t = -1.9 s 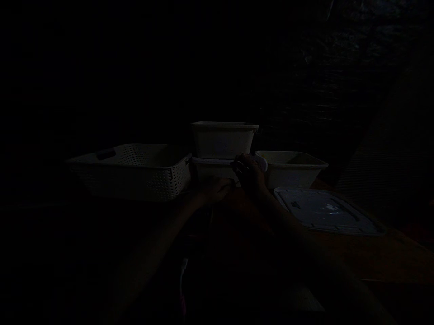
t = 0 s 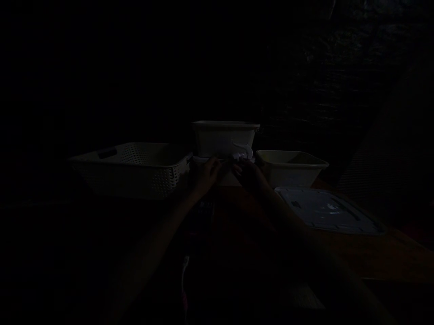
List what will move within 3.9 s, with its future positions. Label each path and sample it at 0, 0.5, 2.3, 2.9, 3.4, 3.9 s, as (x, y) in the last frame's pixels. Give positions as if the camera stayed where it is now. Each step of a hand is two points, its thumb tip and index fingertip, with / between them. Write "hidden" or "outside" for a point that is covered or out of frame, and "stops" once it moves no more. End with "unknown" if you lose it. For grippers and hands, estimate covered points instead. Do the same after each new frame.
small white bundled item: (241, 153) (244, 151) (271, 153) (266, 132) hidden hidden
left hand: (222, 165)/(222, 165) (226, 168)/(227, 168) (208, 156)/(206, 156) (180, 114)/(182, 115) (205, 122)/(205, 114) (210, 128)/(208, 135)
right hand: (242, 157)/(242, 160) (246, 156)/(245, 155) (269, 150)/(263, 154) (258, 135)/(265, 123) (245, 120)/(252, 116) unknown

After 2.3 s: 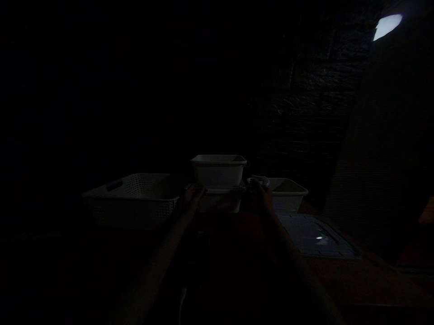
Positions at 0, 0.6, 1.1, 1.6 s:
small white bundled item: (258, 183) (250, 170) hidden hidden
left hand: (204, 187)/(203, 187) (183, 159)/(184, 158) (202, 158)/(202, 152) (206, 162)/(205, 167)
right hand: (256, 181)/(252, 183) (243, 173)/(249, 162) (235, 156)/(241, 152) unknown

